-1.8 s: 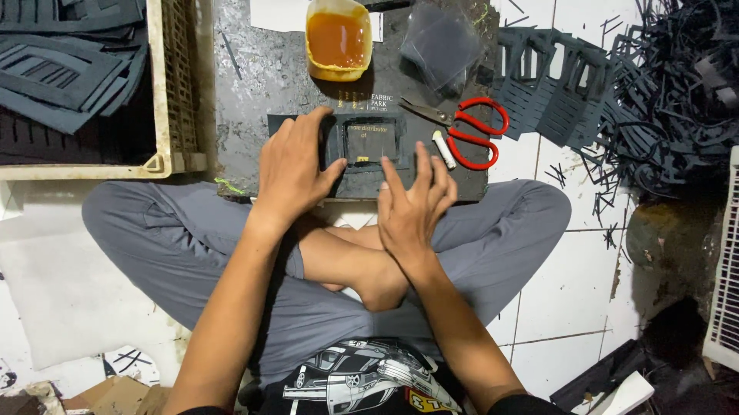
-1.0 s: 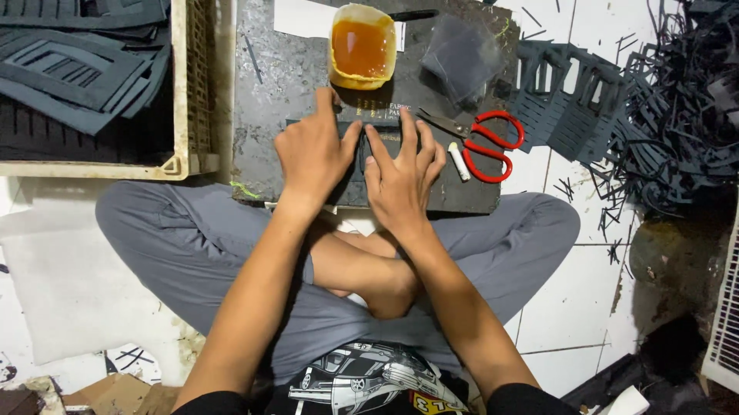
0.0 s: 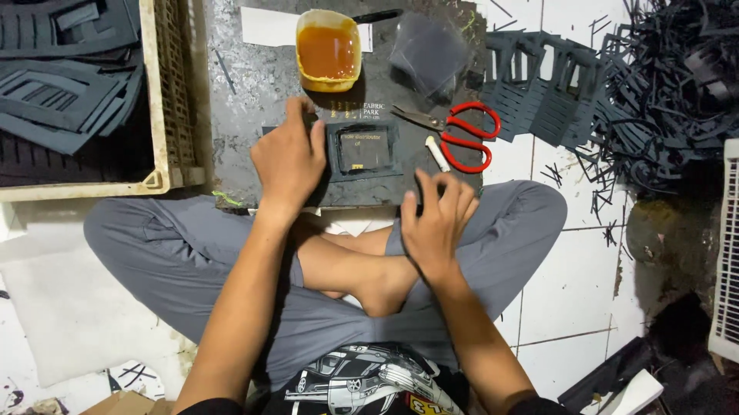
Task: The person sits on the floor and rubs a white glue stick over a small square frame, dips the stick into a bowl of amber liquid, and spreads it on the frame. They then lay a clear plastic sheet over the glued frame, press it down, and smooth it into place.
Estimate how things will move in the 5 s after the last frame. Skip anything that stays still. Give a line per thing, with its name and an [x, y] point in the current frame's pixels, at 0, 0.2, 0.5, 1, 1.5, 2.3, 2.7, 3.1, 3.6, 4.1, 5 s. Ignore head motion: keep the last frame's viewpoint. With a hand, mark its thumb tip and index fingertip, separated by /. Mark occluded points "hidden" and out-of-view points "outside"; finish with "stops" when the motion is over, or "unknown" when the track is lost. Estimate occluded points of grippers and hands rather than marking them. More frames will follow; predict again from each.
dark slotted frame piece: [335, 152] [335, 152] [326, 165] [363, 207] [471, 251] [587, 107] stops
dark slotted frame piece: hidden hidden hidden hidden hidden hidden hidden hidden [11, 116] [21, 107] [333, 132]
white glue stick: [438, 153] [438, 153] [438, 153] [438, 153] [438, 153] [438, 153] [438, 153] [438, 153] [418, 167] [405, 175] [450, 165]
left hand: [322, 125]/[308, 111] [314, 133]/[313, 114] [313, 166]/[302, 145] [348, 222]/[334, 212] [355, 203]/[360, 195] [349, 170]/[350, 159] [354, 171]/[355, 165] [320, 190]/[327, 186] [271, 201]/[276, 196] [131, 135]/[109, 126] [356, 175]/[368, 144]
right hand: [406, 190]/[414, 170] [408, 210]/[411, 194] [368, 226]/[360, 220] [380, 219]/[373, 206] [487, 243]/[480, 228] [590, 152]/[599, 147] [518, 174]/[522, 160] [440, 176]/[456, 163] [424, 181]/[424, 175] [408, 184]/[411, 180] [454, 181]/[460, 169]

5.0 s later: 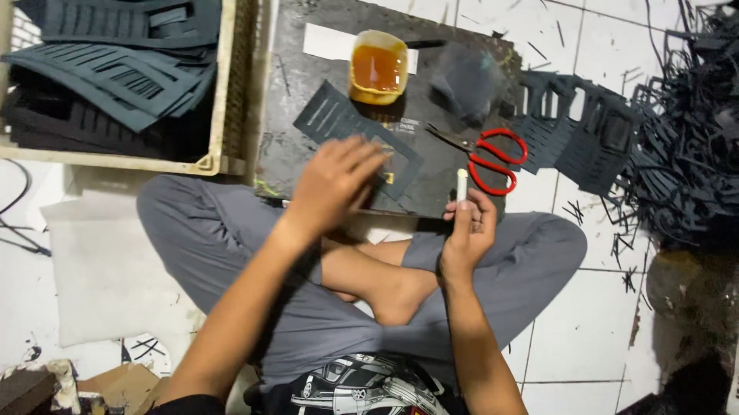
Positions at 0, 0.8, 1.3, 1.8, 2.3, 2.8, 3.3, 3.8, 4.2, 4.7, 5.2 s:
dark slotted frame piece: [356, 138] [375, 173] stops
white glue stick: [462, 187] [443, 171] [386, 70] [387, 63] [404, 100] [488, 147] [410, 200] [395, 191] [428, 191] [414, 193] [469, 167]
left hand: [371, 182]/[386, 154] [379, 171]/[383, 144] [377, 169]/[378, 140] [375, 169]/[377, 140] [372, 162]/[377, 134] [371, 168]/[376, 146] [373, 178]/[374, 147] stops
right hand: [464, 202]/[471, 192] [464, 174]/[454, 165] [389, 73]/[391, 65] [399, 57]/[398, 56] [411, 97]/[410, 95] [505, 155]/[501, 145] [410, 208]/[415, 199] [395, 195]/[394, 188] [427, 194]/[428, 191] [415, 197]/[414, 192] [472, 173]/[476, 167]

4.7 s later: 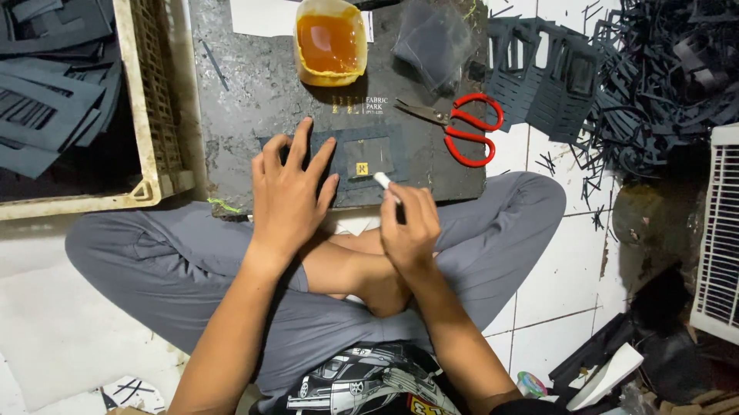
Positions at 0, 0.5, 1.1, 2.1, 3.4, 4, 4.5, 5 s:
white glue stick: [387, 186] [444, 151] [333, 41] [391, 80] [362, 146] [391, 143] [370, 144] [432, 140]
right hand: [389, 189]/[387, 185] [448, 157]/[452, 149] [337, 38]/[342, 32] [400, 82]/[402, 76] [363, 150]/[365, 141] [392, 145]/[395, 140] [372, 151]/[373, 143] [434, 142]/[438, 139]

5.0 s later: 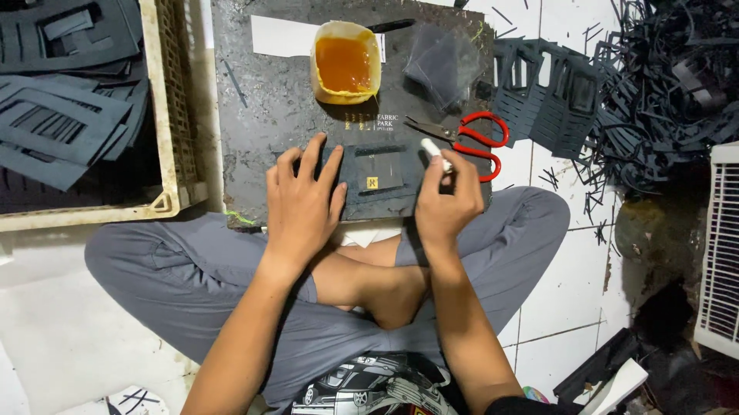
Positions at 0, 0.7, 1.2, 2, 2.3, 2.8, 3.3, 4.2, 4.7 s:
white glue stick: [435, 154] [366, 167] [364, 179] [398, 191] [424, 161] [412, 155] [418, 171] [455, 141] [429, 133]
left hand: [342, 183]/[341, 149] [338, 179]/[340, 148] [336, 181]/[338, 148] [336, 178]/[342, 142] [347, 177]/[356, 148] [380, 159]/[389, 142] [368, 162]/[393, 134] [335, 174]/[345, 150] [333, 171]/[345, 149]
right hand: [438, 157]/[442, 154] [369, 168]/[368, 165] [368, 178]/[366, 175] [406, 190]/[404, 188] [429, 164]/[430, 160] [411, 152]/[416, 152] [419, 170]/[422, 168] [468, 144]/[465, 140] [450, 126]/[444, 137]

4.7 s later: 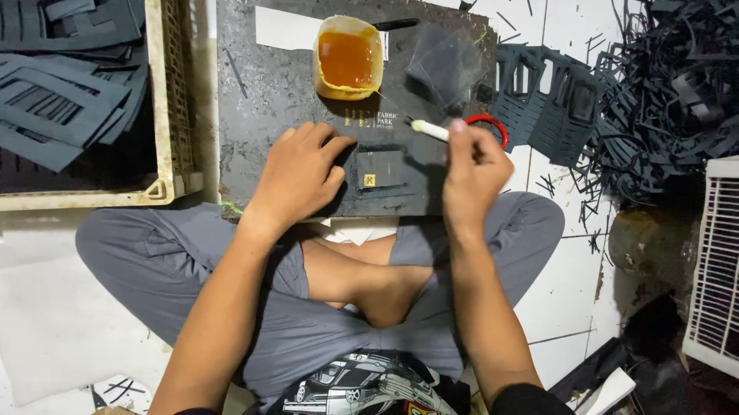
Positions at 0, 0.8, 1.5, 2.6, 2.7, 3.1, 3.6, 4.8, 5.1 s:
white glue stick: [434, 131] [643, 126] [357, 62] [391, 98] [400, 114] [532, 137] [429, 153] [419, 179] [430, 190]
left hand: [337, 165]/[350, 143] [337, 166]/[347, 137] [334, 166]/[342, 137] [335, 167]/[346, 141] [336, 165]/[347, 140] [341, 159]/[350, 136] [392, 156]/[400, 138] [387, 149]/[397, 141] [386, 148]/[401, 140]
right hand: [456, 124]/[449, 135] [669, 152]/[672, 140] [371, 59]/[367, 45] [401, 96]/[396, 92] [409, 111]/[406, 106] [559, 148]/[556, 134] [437, 156]/[435, 150] [426, 178]/[423, 175] [442, 193]/[437, 190]

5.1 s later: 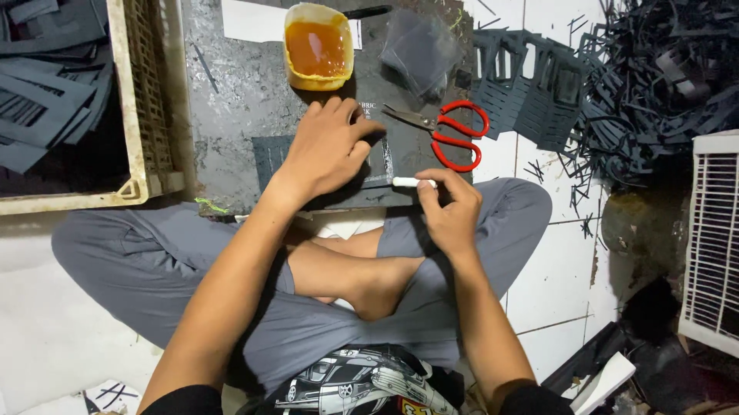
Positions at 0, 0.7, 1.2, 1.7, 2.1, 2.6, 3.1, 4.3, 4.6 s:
white glue stick: [412, 182] [351, 192] [389, 151] [403, 158] [396, 168] [396, 169] [399, 175] [339, 155] [340, 179]
left hand: [363, 141]/[379, 132] [320, 186]/[313, 133] stops
right hand: [424, 184]/[418, 181] [357, 197]/[353, 190] [395, 155]/[393, 151] [411, 159]/[407, 156] [404, 169]/[401, 167] [405, 172]/[400, 169] [408, 177]/[403, 176] [347, 160]/[345, 155] [344, 179]/[342, 176]

